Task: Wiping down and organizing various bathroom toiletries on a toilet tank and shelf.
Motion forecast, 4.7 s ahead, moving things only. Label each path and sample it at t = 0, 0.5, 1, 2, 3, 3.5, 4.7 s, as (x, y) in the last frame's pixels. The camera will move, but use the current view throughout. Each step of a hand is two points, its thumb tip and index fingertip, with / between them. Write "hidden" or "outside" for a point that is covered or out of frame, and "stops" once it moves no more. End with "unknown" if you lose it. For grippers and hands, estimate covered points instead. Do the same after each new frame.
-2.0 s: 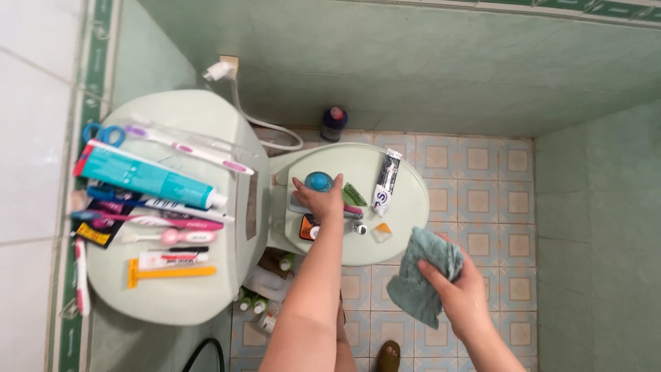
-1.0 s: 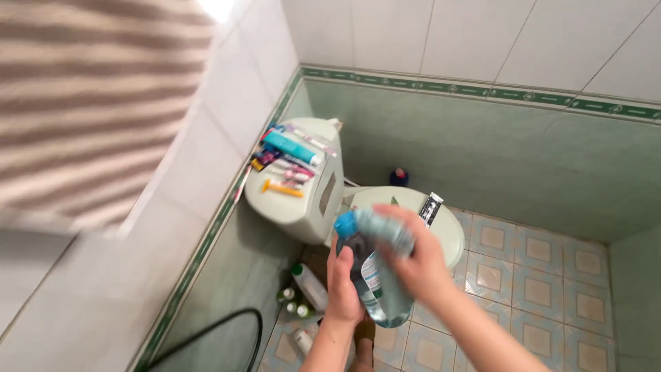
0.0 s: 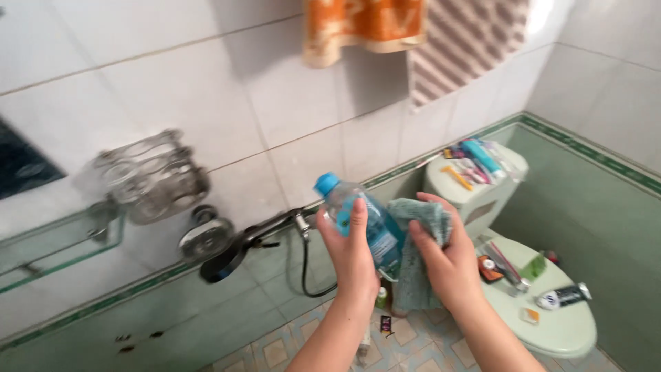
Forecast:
teal cleaning cloth: (418, 248) (198, 228) (78, 265) (109, 274) (526, 333) (520, 343) (431, 316)
blue Garnier micellar water bottle: (362, 222) (216, 248) outside outside stops
orange and black clay wax tin: (489, 270) (489, 270) (489, 270) (489, 270) (489, 270) (489, 270) (405, 312)
left hand: (356, 204)/(338, 194) (231, 248)/(197, 214) outside outside (478, 286)/(483, 261) (478, 277)/(490, 273) (374, 273)/(380, 273)
right hand: (417, 222)/(423, 198) (225, 234)/(185, 197) (77, 260)/(50, 237) (101, 269)/(89, 246) (526, 318)/(534, 313) (519, 332)/(522, 328) (433, 288)/(421, 289)

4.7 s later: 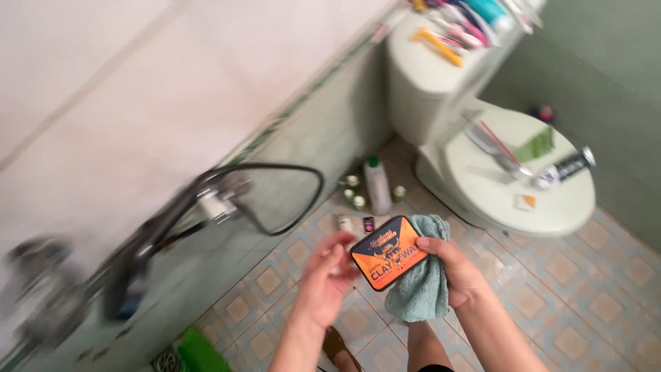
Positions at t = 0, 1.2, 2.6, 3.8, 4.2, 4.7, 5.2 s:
teal cleaning cloth: (423, 277) outside outside outside outside outside outside
orange and black clay wax tin: (388, 253) outside outside outside outside outside outside
left hand: (338, 247)/(347, 237) outside outside outside outside outside outside
right hand: (422, 240)/(406, 237) outside outside outside outside outside outside

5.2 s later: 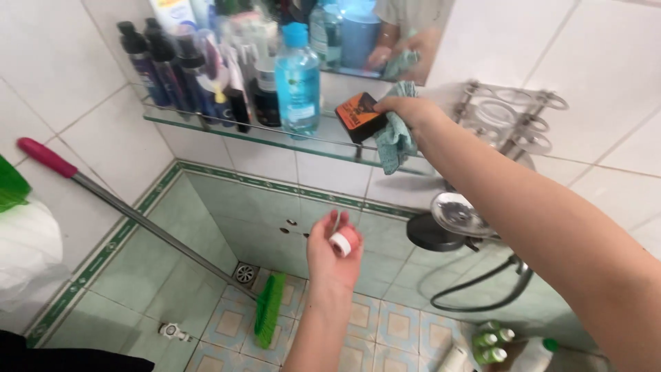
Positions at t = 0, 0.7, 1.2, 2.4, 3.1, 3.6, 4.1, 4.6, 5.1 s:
teal cleaning cloth: (397, 134) (378, 131) (439, 262) (570, 282) (509, 245) (496, 244) (484, 227) (459, 213) (452, 204)
orange and black clay wax tin: (360, 117) (336, 124) (358, 119) stops
small pink jar with white lid: (344, 242) (323, 215) hidden hidden hidden hidden (373, 122) (356, 110) (342, 101)
left hand: (327, 217)/(333, 214) (335, 215)/(320, 207) (412, 252)/(389, 222) (512, 271)/(516, 227) (450, 223)/(454, 221) (434, 224)/(441, 219) (394, 126)/(379, 100) (353, 122)/(348, 93) (346, 124)/(349, 115)
right hand: (376, 102)/(378, 107) (356, 109)/(359, 109) (451, 263)/(416, 236) (549, 290)/(556, 259) (480, 247)/(491, 204) (484, 250)/(496, 197) (472, 227)/(475, 187) (447, 220)/(442, 180) (441, 206)/(439, 168)

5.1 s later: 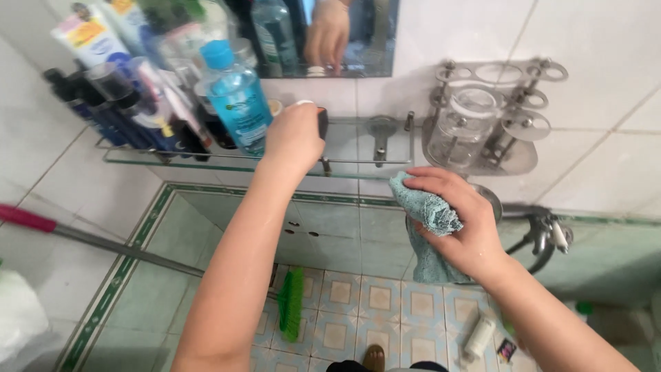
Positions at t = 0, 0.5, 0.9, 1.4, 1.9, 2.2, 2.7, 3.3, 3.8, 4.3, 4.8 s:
teal cleaning cloth: (430, 222) (608, 315) outside outside outside outside outside (599, 334) (464, 254) (451, 254) (464, 252)
small white bottle with silver cap: hidden hidden outside outside outside outside (656, 340) (536, 240) (333, 89) (327, 97) (323, 91)
left hand: (311, 132)/(314, 122) (621, 276)/(609, 266) outside outside outside outside outside/(658, 337) (498, 199)/(526, 197) (345, 78)/(329, 63) (325, 81)/(316, 54) (327, 89)/(316, 54)
right hand: (418, 223)/(409, 182) (586, 294)/(612, 267) outside outside outside outside outside (576, 316)/(580, 285) (447, 247)/(437, 213) (434, 248)/(424, 214) (445, 246)/(436, 213)

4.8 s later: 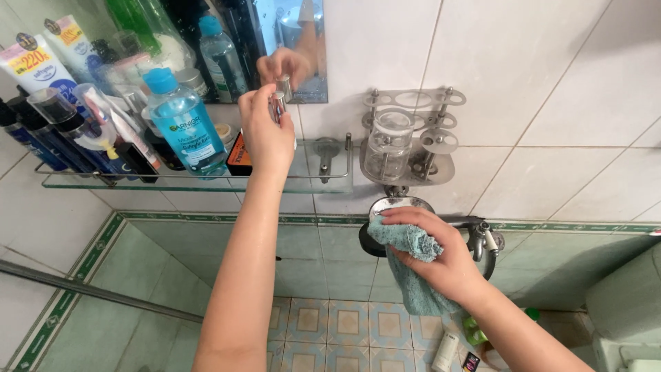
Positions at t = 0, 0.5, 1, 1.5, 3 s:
teal cleaning cloth: (413, 258) (444, 259) outside outside outside
small white bottle with silver cap: (281, 119) (294, 133) hidden hidden hidden
small orange and white packet: outside outside outside outside (612, 321)
left hand: (285, 117)/(274, 86) (376, 129)/(374, 100) outside outside (616, 307)/(625, 300)
right hand: (397, 255)/(387, 224) (428, 252)/(424, 222) outside outside (622, 342)/(617, 332)

